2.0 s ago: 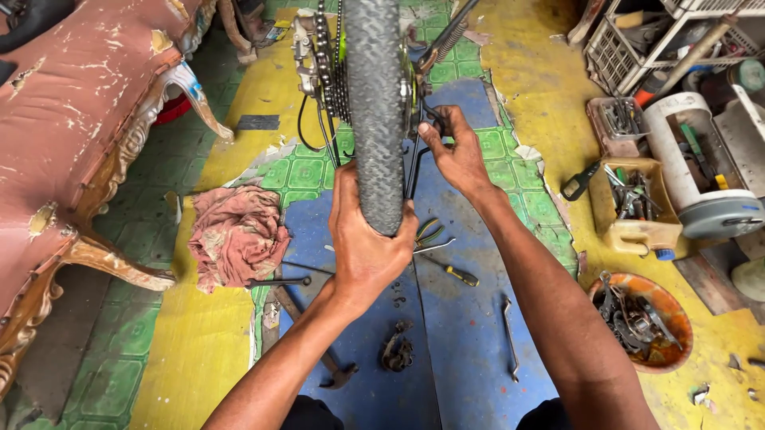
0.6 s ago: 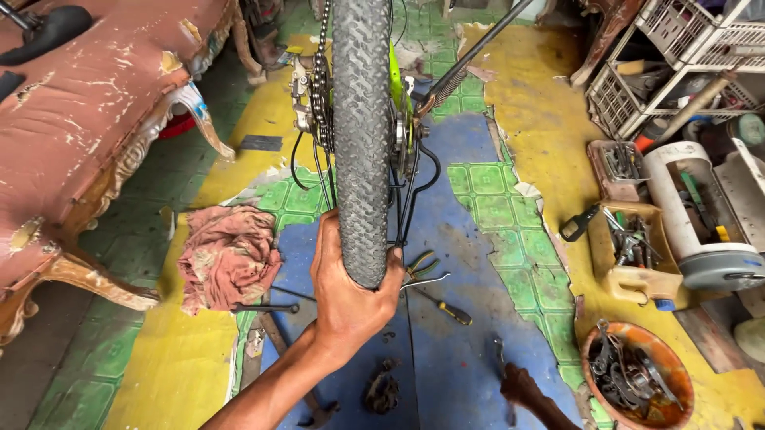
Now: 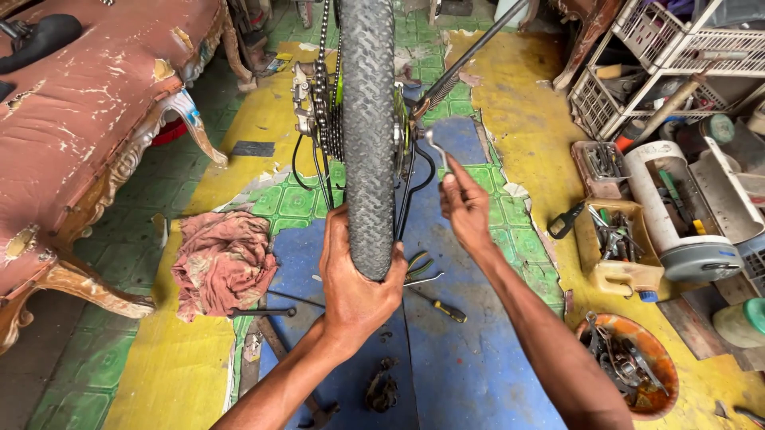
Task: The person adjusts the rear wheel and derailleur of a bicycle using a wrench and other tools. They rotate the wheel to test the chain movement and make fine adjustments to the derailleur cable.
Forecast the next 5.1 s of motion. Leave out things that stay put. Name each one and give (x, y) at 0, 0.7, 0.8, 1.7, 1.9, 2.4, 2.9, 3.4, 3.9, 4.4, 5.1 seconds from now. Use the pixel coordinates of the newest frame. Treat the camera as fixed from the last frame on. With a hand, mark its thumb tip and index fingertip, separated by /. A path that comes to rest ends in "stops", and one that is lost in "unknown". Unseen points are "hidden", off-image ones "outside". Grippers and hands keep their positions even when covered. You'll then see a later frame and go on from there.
silver offset ring wrench: (447, 174) (420, 176) (420, 178) (432, 178) (431, 175) (430, 177) (449, 176) (434, 177) (444, 174) (453, 175) (449, 169)
bicycle rear wheel with knobby tire: (369, 122) (371, 124) (374, 125) (383, 128) (384, 126) (384, 127) (388, 125) (389, 125) (389, 123) (390, 121) (399, 120)
left hand: (397, 247)/(372, 214) (393, 225)/(370, 195) (394, 226)/(373, 196) (402, 220)/(382, 192) (405, 220)/(385, 190) (404, 223)/(384, 193) (408, 222)/(388, 190) (408, 220)/(389, 188) (408, 220)/(389, 189) (408, 219)/(389, 187) (421, 215)/(399, 185)
right hand: (447, 179)/(448, 154) (423, 174)/(424, 152) (422, 173)/(423, 152) (430, 171)/(431, 152) (430, 171)/(431, 149) (424, 169)/(425, 147) (441, 163)/(437, 152) (429, 168)/(431, 146) (435, 156)/(429, 151) (443, 158)/(437, 151) (436, 165)/(438, 142)

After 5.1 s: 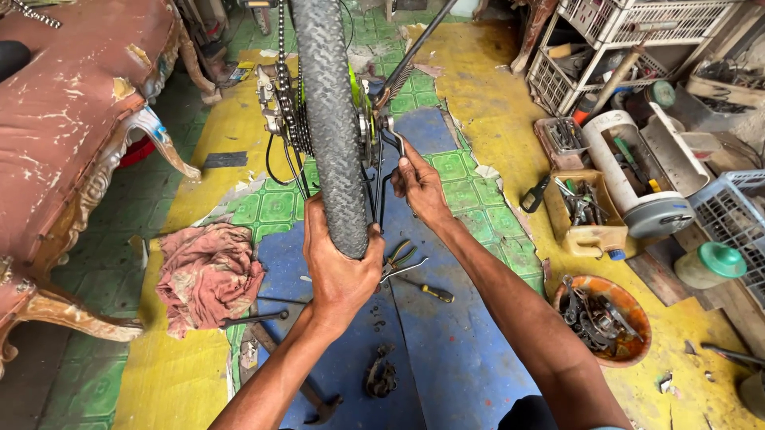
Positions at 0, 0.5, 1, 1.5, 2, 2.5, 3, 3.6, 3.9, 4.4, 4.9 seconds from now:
silver offset ring wrench: (404, 170) (404, 172) (419, 176) (426, 173) (405, 179) (423, 177) (417, 172) (412, 171) (419, 176) stops
right hand: (401, 162)/(401, 137) (399, 165)/(401, 140) (405, 151)/(401, 144) (418, 159)/(414, 145) (399, 167)/(398, 143) (409, 151)/(402, 157) (413, 159)/(412, 143) (406, 162)/(405, 138) (406, 151)/(403, 143) (408, 160)/(403, 154) (407, 164)/(410, 146)

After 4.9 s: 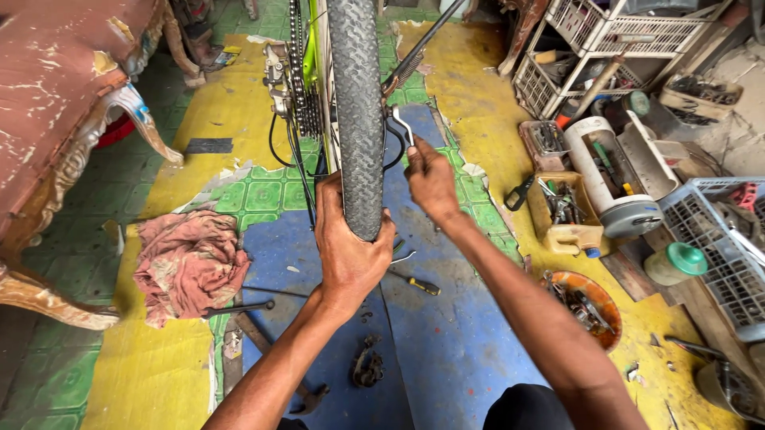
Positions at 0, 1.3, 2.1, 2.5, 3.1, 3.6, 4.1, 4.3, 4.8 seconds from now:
silver offset ring wrench: (416, 164) (420, 169) (436, 187) (423, 162) (409, 161) (409, 159) (407, 158) (404, 157) (404, 152)
bicycle rear wheel with knobby tire: (355, 107) (355, 109) (357, 102) (378, 101) (361, 99) (357, 98) (355, 101) (353, 98) (347, 95)
left hand: (381, 213)/(356, 176) (382, 217)/(357, 181) (392, 215)/(364, 182) (409, 136)/(372, 98) (396, 139)/(361, 113) (394, 139)/(361, 111) (394, 143)/(361, 117) (389, 141)/(357, 112) (385, 139)/(354, 109)
right hand: (408, 150)/(410, 134) (407, 145)/(403, 157) (429, 170)/(422, 165) (422, 150)/(421, 130) (404, 152)/(407, 125) (401, 150)/(408, 121) (401, 149)/(407, 114) (398, 149)/(407, 117) (394, 149)/(404, 112)

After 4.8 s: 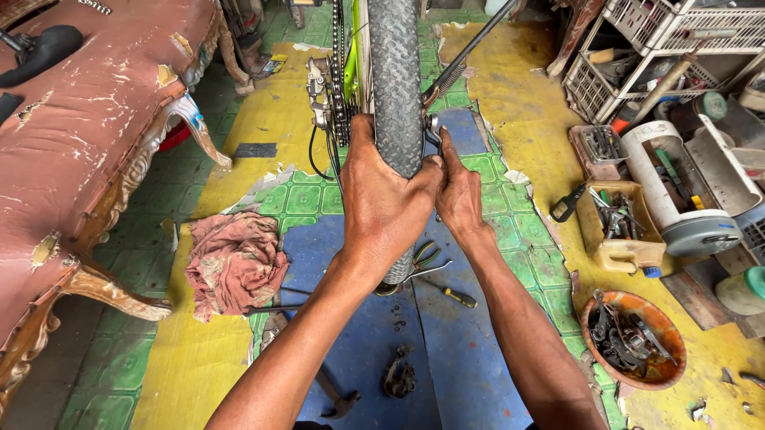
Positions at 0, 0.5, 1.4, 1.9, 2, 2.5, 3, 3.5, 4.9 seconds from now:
silver offset ring wrench: (445, 165) (444, 168) (443, 170) (444, 168) (444, 168) (441, 171) (442, 178) (447, 183) (455, 194)
bicycle rear wheel with knobby tire: (393, 116) (390, 116) (390, 119) (389, 117) (390, 118) (389, 118) (388, 126) (387, 131) (374, 141)
left hand: (430, 158)/(400, 129) (425, 158)/(397, 132) (423, 158)/(393, 136) (423, 159)/(394, 135) (423, 160)/(394, 135) (424, 159)/(395, 135) (421, 164)/(391, 139) (419, 168)/(390, 139) (411, 288)/(368, 230)
right hand: (435, 161)/(446, 124) (433, 163)/(445, 140) (439, 169)/(445, 145) (441, 169)/(446, 140) (441, 171)/(445, 141) (441, 174)/(449, 150) (438, 189)/(437, 198) (448, 200)/(443, 212) (450, 193)/(447, 213)

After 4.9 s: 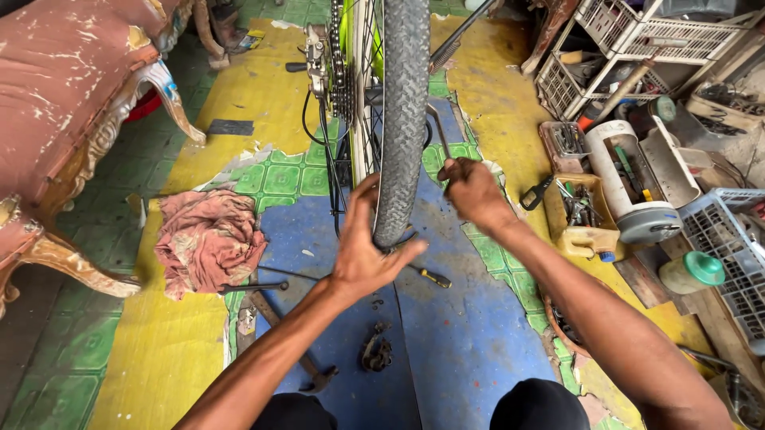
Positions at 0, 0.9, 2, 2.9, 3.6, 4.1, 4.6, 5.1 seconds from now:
silver offset ring wrench: (452, 162) (456, 245) (467, 322) stops
bicycle rear wheel with knobby tire: (390, 102) (387, 87) (383, 79) (375, 91) (363, 98) (371, 94) (386, 87) (381, 83)
left hand: (418, 240)/(380, 187) (362, 202)/(357, 183) (400, 187)/(390, 167) (392, 207)/(383, 172) (384, 215)/(376, 179) (391, 211)/(382, 175) (399, 203)/(388, 170) (408, 159)/(393, 139)
right hand: (447, 162)/(442, 182) (458, 254)/(451, 259) (398, 219)/(407, 174) (400, 225)/(400, 188) (398, 230)/(399, 199) (402, 232)/(402, 202) (402, 227)/(407, 181) (411, 187)/(411, 148)

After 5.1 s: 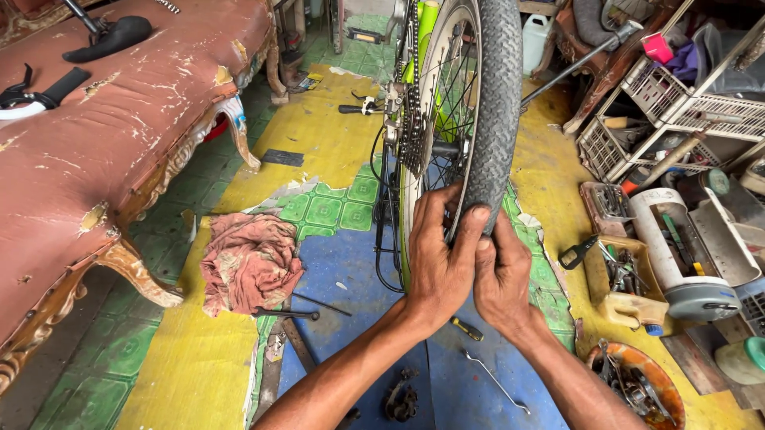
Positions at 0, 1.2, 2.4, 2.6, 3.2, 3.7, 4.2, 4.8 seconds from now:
bicycle rear wheel with knobby tire: (460, 143) (471, 132) (446, 150) (449, 151) (445, 166) (432, 203) (455, 217) (504, 185)
left hand: (482, 215)/(466, 194) (494, 136)/(480, 146) (472, 269)/(448, 241) (472, 269)/(445, 237) (470, 270)/(447, 239) (469, 270)/(451, 239) (480, 256)/(464, 224) (525, 144)/(490, 124)
right hand: (482, 242)/(479, 204) (499, 173)/(493, 150) (448, 310)/(452, 274) (445, 309)/(444, 274) (446, 306)/(448, 270) (449, 297)/(457, 266) (440, 305)/(457, 261) (484, 255)/(497, 206)

